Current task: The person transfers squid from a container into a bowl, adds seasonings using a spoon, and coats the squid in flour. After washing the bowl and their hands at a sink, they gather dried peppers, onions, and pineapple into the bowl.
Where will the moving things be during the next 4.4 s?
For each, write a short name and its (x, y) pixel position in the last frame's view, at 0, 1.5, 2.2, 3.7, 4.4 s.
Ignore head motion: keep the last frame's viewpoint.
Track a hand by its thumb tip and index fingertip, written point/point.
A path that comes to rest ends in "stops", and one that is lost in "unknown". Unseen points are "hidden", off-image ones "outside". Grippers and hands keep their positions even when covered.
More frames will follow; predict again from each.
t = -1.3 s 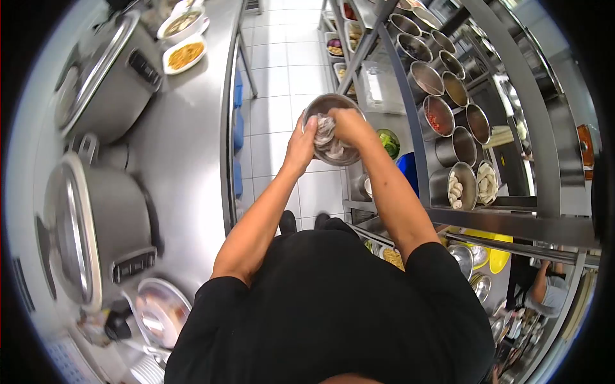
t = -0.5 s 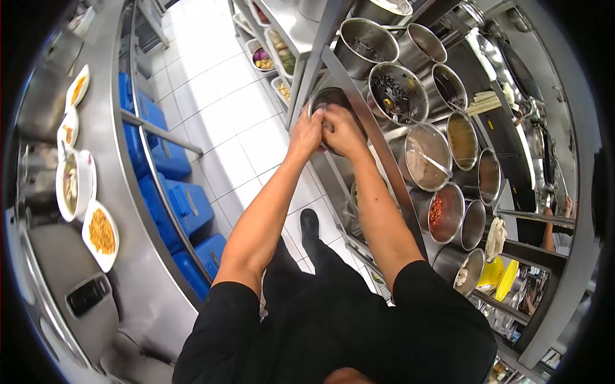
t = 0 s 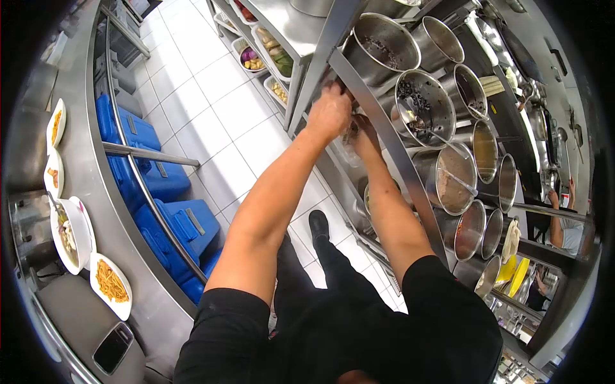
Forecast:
steel mixing bowl: (344, 104) (294, 161) (303, 161) (297, 163) (301, 167)
left hand: (344, 107)/(349, 92) (274, 172)/(266, 154) (283, 171)/(275, 153) (278, 173)/(273, 155) (282, 177)/(275, 159)
right hand: (349, 127)/(350, 116) (348, 126)/(357, 119) (344, 141)/(340, 132) (334, 125)/(347, 107) (345, 132)/(352, 113)

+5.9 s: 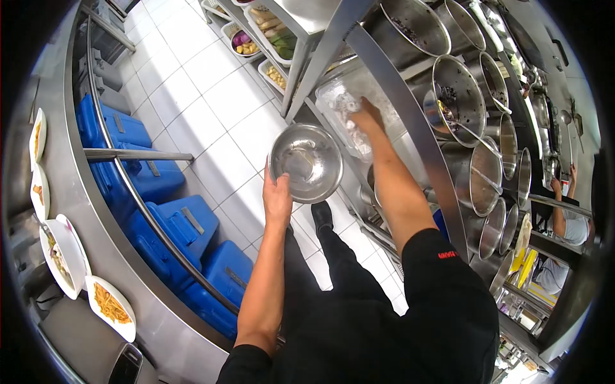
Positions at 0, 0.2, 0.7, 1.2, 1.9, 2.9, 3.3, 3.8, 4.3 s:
right hand: (348, 116)/(361, 100) (359, 113)/(366, 95) (363, 117)/(366, 97) (375, 110)/(379, 93) (360, 106)/(367, 93) (364, 122)/(367, 102) (363, 120)/(371, 95) (367, 119)/(369, 92) (371, 114)/(368, 95)

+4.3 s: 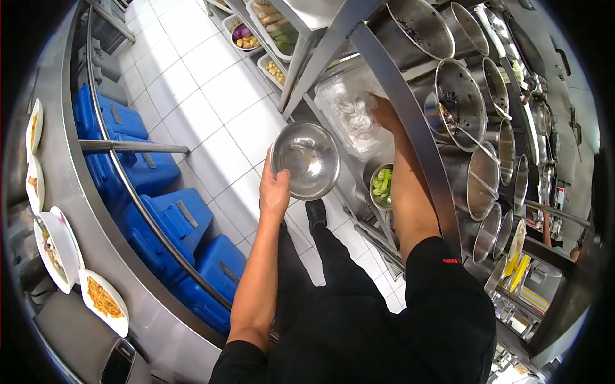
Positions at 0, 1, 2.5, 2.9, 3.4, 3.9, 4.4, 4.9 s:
steel mixing bowl: (305, 160) (300, 146) (296, 159) (295, 160) (293, 161) (294, 160) (301, 159) (302, 153)
squid pieces: (358, 117) (300, 147) (292, 161) (291, 162) (288, 163) (289, 162) (296, 162) (303, 154)
left hand: (286, 171)/(277, 145) (275, 146)/(274, 138) (272, 158)/(271, 152) (271, 160)/(269, 153) (271, 161)/(267, 153) (272, 161)/(269, 152) (279, 157)/(276, 149) (276, 153)/(279, 148)
right hand: (370, 113)/(368, 94) (311, 156)/(310, 135) (362, 119)/(362, 100) (356, 120)/(358, 102) (366, 126)/(367, 108) (372, 115)/(374, 96) (374, 116)/(381, 99) (327, 150)/(322, 131)

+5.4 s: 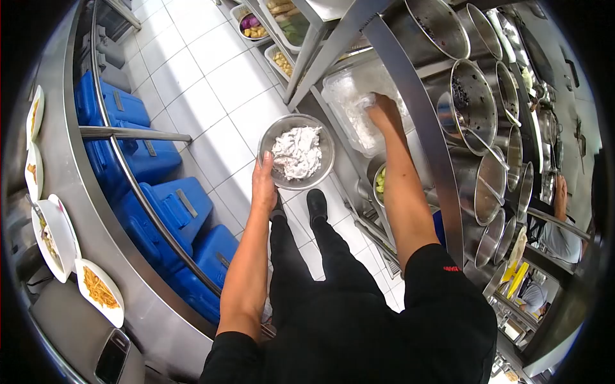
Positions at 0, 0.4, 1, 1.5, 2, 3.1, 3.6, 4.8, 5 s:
steel mixing bowl: (297, 152) (309, 147) (298, 149) (299, 148) (303, 148) (306, 152) (307, 150) (302, 147) (309, 144)
squid pieces: (297, 152) (313, 146) (298, 149) (299, 148) (303, 147) (306, 152) (307, 149) (302, 146) (309, 143)
left hand: (267, 152)/(272, 146) (280, 145)/(286, 140) (268, 148)/(272, 143) (271, 145)/(274, 140) (275, 147)/(278, 141) (276, 151)/(280, 145) (277, 148)/(282, 142) (273, 147)/(277, 141) (280, 143)/(283, 138)
right hand: (366, 106)/(371, 91) (346, 139)/(336, 118) (357, 109)/(361, 99) (375, 99)/(372, 92) (358, 101)/(354, 85) (363, 108)/(369, 91) (376, 108)/(377, 91) (370, 103)/(371, 93) (346, 122)/(343, 108)

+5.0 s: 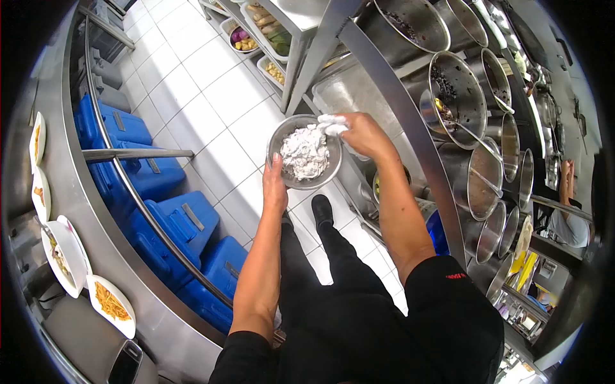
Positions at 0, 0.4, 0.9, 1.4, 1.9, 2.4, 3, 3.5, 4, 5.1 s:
steel mixing bowl: (305, 152) (295, 156) (291, 157) (291, 158) (294, 157) (303, 151) (291, 159) (294, 163) (304, 162) (451, 371)
squid pieces: (305, 151) (296, 155) (292, 156) (291, 158) (294, 156) (303, 151) (291, 158) (294, 162) (301, 163) (450, 371)
left hand: (276, 154)/(279, 148) (265, 160)/(270, 154) (261, 162)/(266, 155) (262, 162)/(268, 155) (263, 160)/(270, 154) (274, 153)/(279, 147) (262, 163)/(266, 156) (265, 167)/(267, 159) (273, 165)/(274, 156) (471, 367)/(461, 355)
right hand: (337, 128)/(333, 114) (332, 112)/(337, 101) (369, 91)/(374, 85) (362, 106)/(362, 94) (368, 111)/(371, 97) (348, 120)/(342, 107) (360, 112)/(359, 98) (352, 107)/(354, 101) (314, 167)/(306, 148) (448, 375)/(465, 363)

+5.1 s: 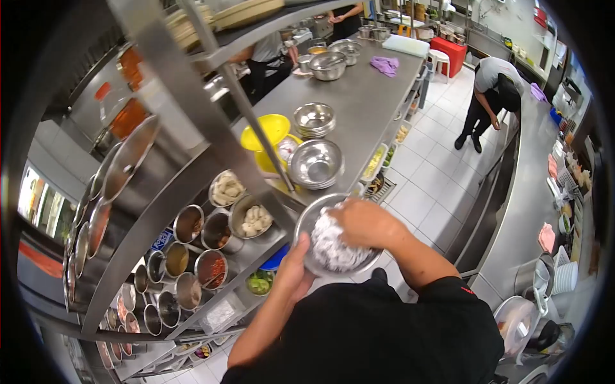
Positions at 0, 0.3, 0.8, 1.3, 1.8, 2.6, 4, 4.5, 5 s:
steel mixing bowl: (337, 236) (393, 183) (419, 135) (412, 97) (414, 89) (367, 65) hidden (321, 70) (321, 70)
squid pieces: (335, 241) (390, 185) (412, 134) (411, 99) (414, 89) (365, 68) hidden (319, 73) (319, 73)
empty steel bowl with residue: hidden hidden hidden (348, 43) (348, 43) (348, 43) (357, 43) (387, 47) (392, 53)
left hand: (304, 233)/(318, 230) (380, 162)/(381, 169) (411, 116)/(407, 117) (403, 73)/(405, 82) (407, 66)/(409, 74) (364, 46)/(360, 54) (360, 45)/(360, 50) (384, 49)/(382, 51) (387, 59)/(386, 60)
right hand: (345, 237)/(331, 212) (410, 166)/(402, 152) (419, 128)/(418, 114) (422, 80)/(415, 70) (427, 61)/(421, 59) (419, 42)/(415, 40) (417, 40)/(411, 37) (430, 41)/(429, 41) (414, 44)/(407, 42)

